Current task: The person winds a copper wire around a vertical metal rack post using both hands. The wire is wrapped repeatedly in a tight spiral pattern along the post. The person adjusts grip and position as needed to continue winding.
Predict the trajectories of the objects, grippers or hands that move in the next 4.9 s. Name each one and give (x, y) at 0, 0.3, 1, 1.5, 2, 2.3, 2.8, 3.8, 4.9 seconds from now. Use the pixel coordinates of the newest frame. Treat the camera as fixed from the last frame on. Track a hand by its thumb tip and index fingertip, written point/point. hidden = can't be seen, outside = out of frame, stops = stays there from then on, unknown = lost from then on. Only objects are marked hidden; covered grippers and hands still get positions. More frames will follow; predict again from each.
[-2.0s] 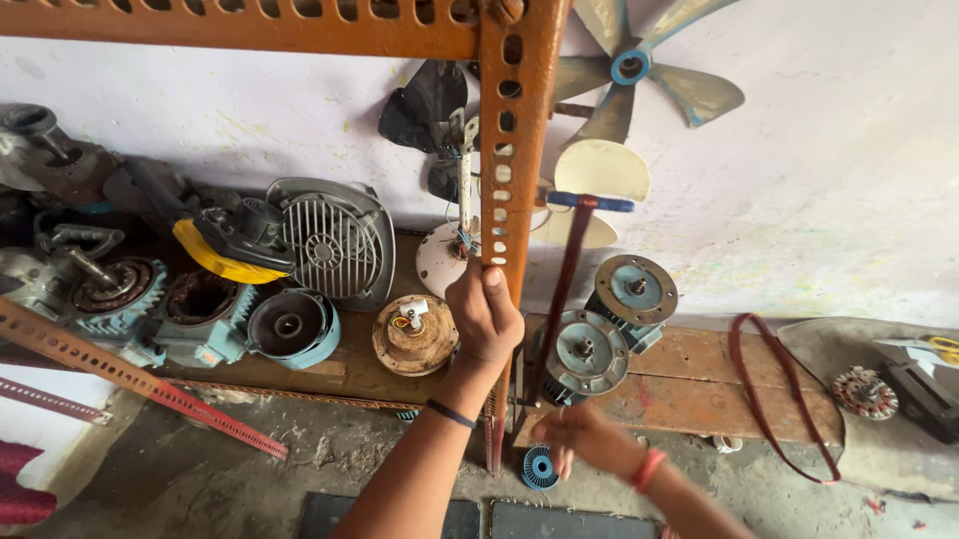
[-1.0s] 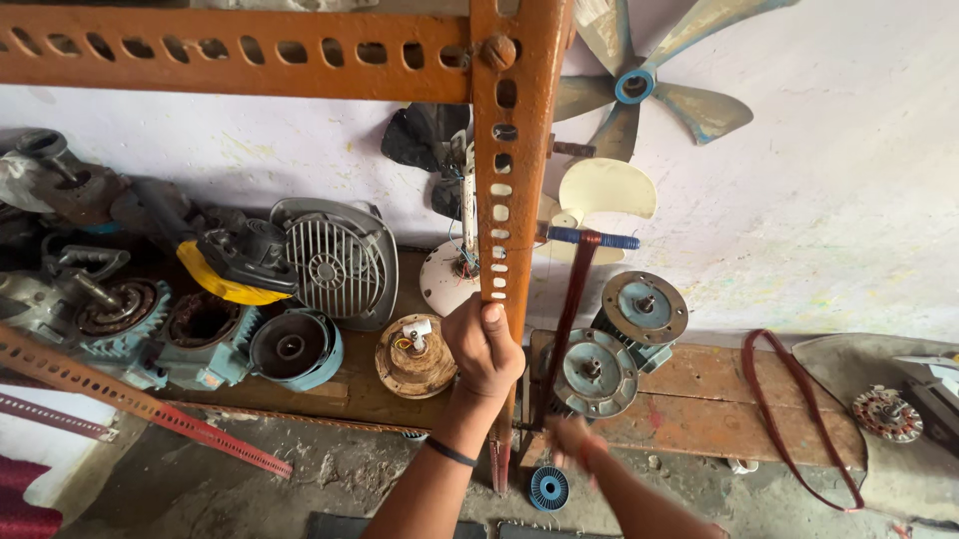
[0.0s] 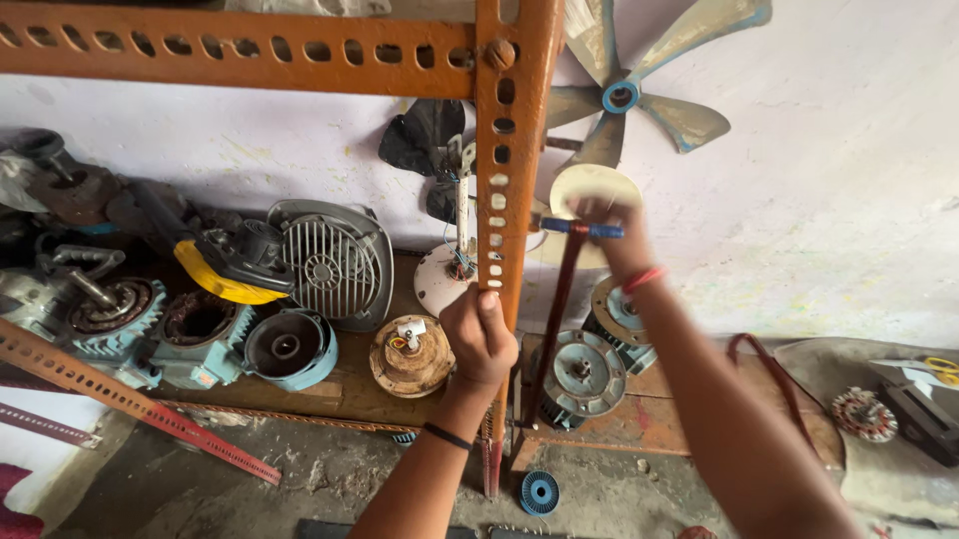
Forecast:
left hand: (486, 291)/(501, 296) (487, 285)/(497, 294) (484, 295)/(499, 303) (486, 290)/(496, 295) (482, 294)/(496, 301) (482, 296)/(495, 306) (481, 292)/(494, 298) (494, 468)/(507, 474) outside
right hand: (578, 208)/(577, 212) (524, 437)/(523, 444) (591, 258)/(617, 272) (542, 418)/(533, 416) (557, 438)/(550, 445) (596, 201)/(595, 195) (525, 449)/(525, 458) outside (547, 478)/(525, 511)

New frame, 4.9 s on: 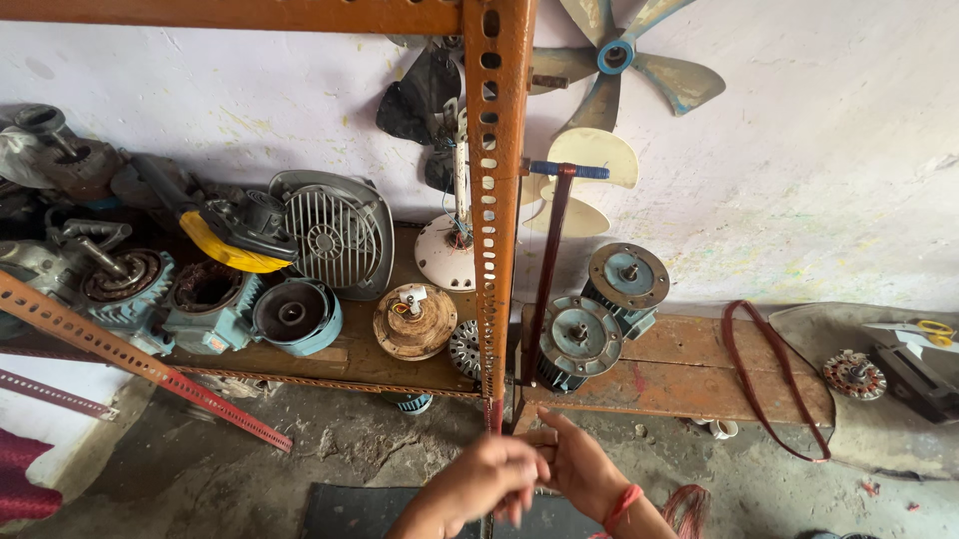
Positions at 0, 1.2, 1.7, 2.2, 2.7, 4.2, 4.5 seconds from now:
left hand: (529, 473)/(537, 485) (473, 201)/(484, 220) (477, 203)/(489, 213) (473, 209)/(484, 229) (470, 205)/(481, 220) (469, 211)/(480, 228) (465, 216)/(480, 238)
right hand: (545, 416)/(525, 445) (574, 165)/(566, 161) (515, 429)/(517, 442) (575, 263)/(615, 286) (544, 318)/(536, 331) (510, 439)/(511, 448) (556, 347)/(550, 353)

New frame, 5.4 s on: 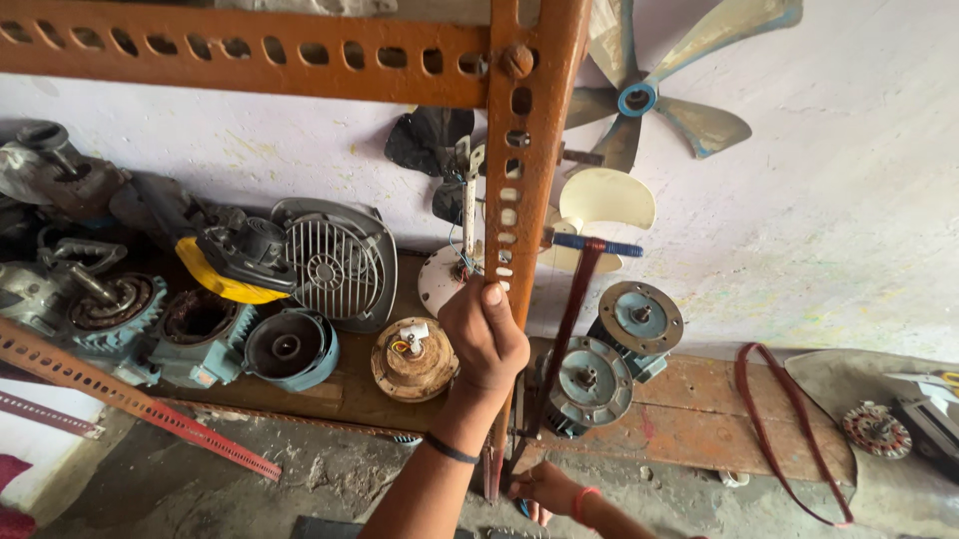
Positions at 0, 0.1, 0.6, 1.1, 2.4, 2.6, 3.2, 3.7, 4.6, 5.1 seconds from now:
copper wire coil: (563, 338) (562, 338) (563, 351) (563, 337) (561, 333) (564, 335) (560, 358) (559, 330) (551, 351) (558, 333)
left hand: (491, 284)/(501, 300) (490, 285)/(502, 301) (488, 289)/(500, 305) (487, 288)/(495, 304) (486, 291)/(494, 305) (486, 289)/(497, 301) (481, 294)/(496, 307) stops
right hand: (518, 487)/(515, 491) (528, 497)/(532, 502) (625, 203)/(625, 194) (527, 469)/(529, 479) (546, 402)/(546, 415) (523, 488)/(524, 499) (602, 298)/(642, 320) (546, 394)/(542, 406) (608, 234)/(612, 239) (525, 469)/(525, 476)

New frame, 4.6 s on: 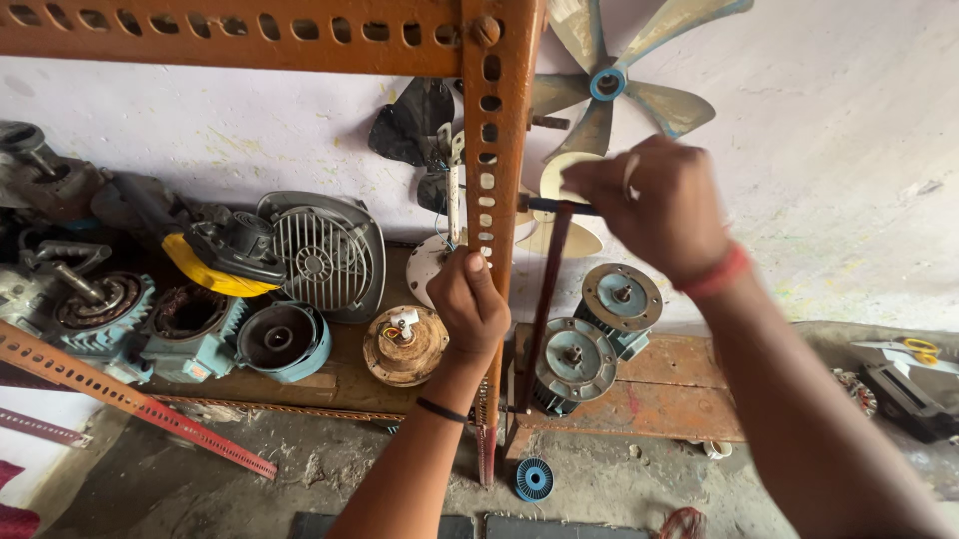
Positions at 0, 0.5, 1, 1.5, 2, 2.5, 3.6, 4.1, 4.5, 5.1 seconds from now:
copper wire coil: (542, 302) (548, 310) (540, 311) (545, 315) (543, 304) (538, 309) (538, 322) (539, 316) stops
right hand: (590, 192)/(594, 197) (521, 439)/(522, 445) (584, 337)/(592, 350) (556, 265)/(549, 267) (527, 454)/(522, 459) (580, 174)/(588, 168) (568, 297)/(614, 315) (530, 351)/(527, 355) (517, 444)/(514, 448) (558, 198)/(555, 198)

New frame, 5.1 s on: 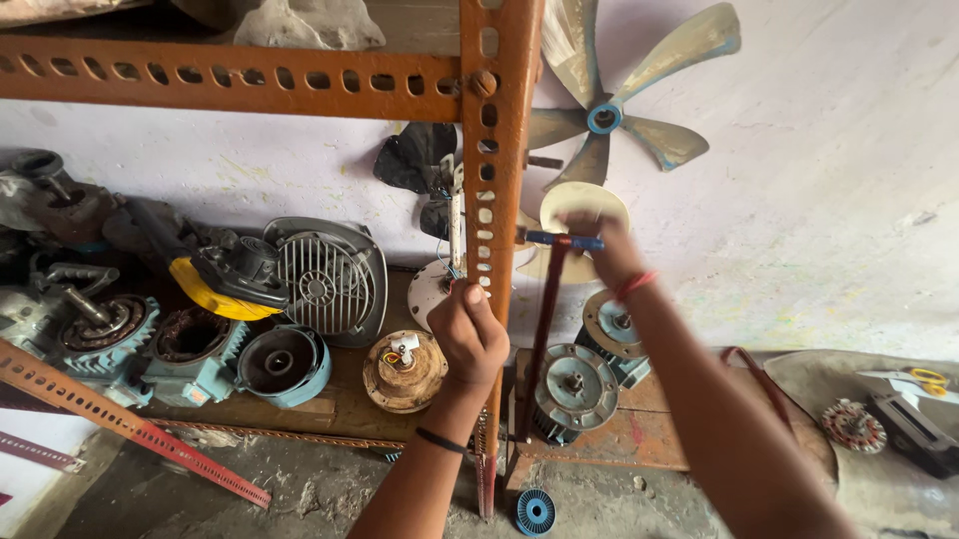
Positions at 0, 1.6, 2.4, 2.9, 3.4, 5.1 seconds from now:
left hand: (472, 285)/(486, 300) (467, 286)/(477, 303) (465, 293)/(477, 309) (464, 288)/(475, 305) (461, 295)/(474, 315) (454, 300)/(469, 312)
right hand: (564, 222)/(560, 222) (518, 461)/(518, 466) (570, 213)/(565, 211) (523, 451)/(518, 458) (553, 438)/(550, 441) (553, 249)/(551, 254)

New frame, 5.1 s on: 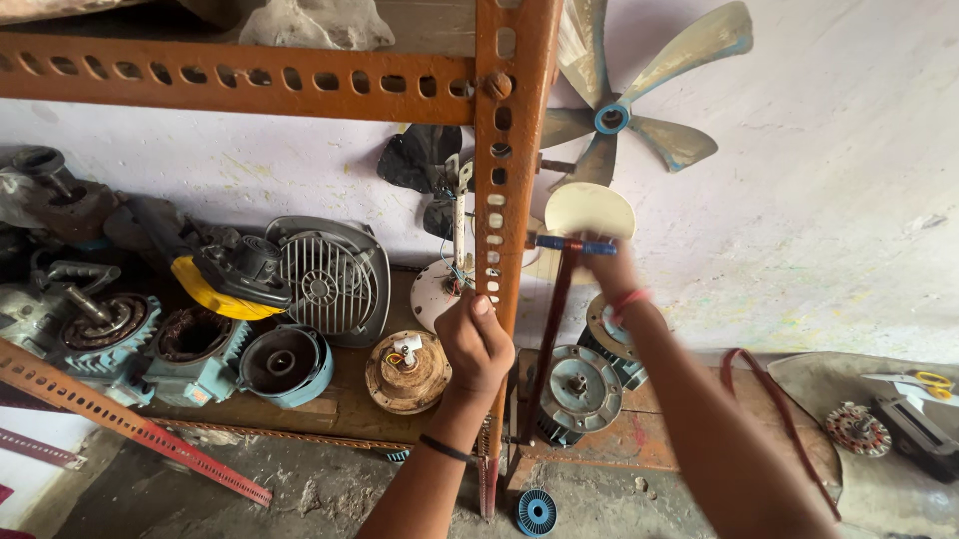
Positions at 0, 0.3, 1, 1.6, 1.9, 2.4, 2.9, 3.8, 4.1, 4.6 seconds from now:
copper wire coil: (548, 338) (554, 346) (549, 349) (550, 346) (545, 343) (543, 342) (546, 345) (544, 345) (545, 342) (537, 357)
right hand: (569, 245)/(567, 250) (528, 463)/(521, 458) (604, 238)/(620, 252) (510, 482)/(508, 492) (557, 439)/(553, 445) (571, 220)/(564, 229) (511, 484)/(515, 499) (539, 384)/(532, 385) (502, 482)/(505, 496) (588, 269)/(605, 279)

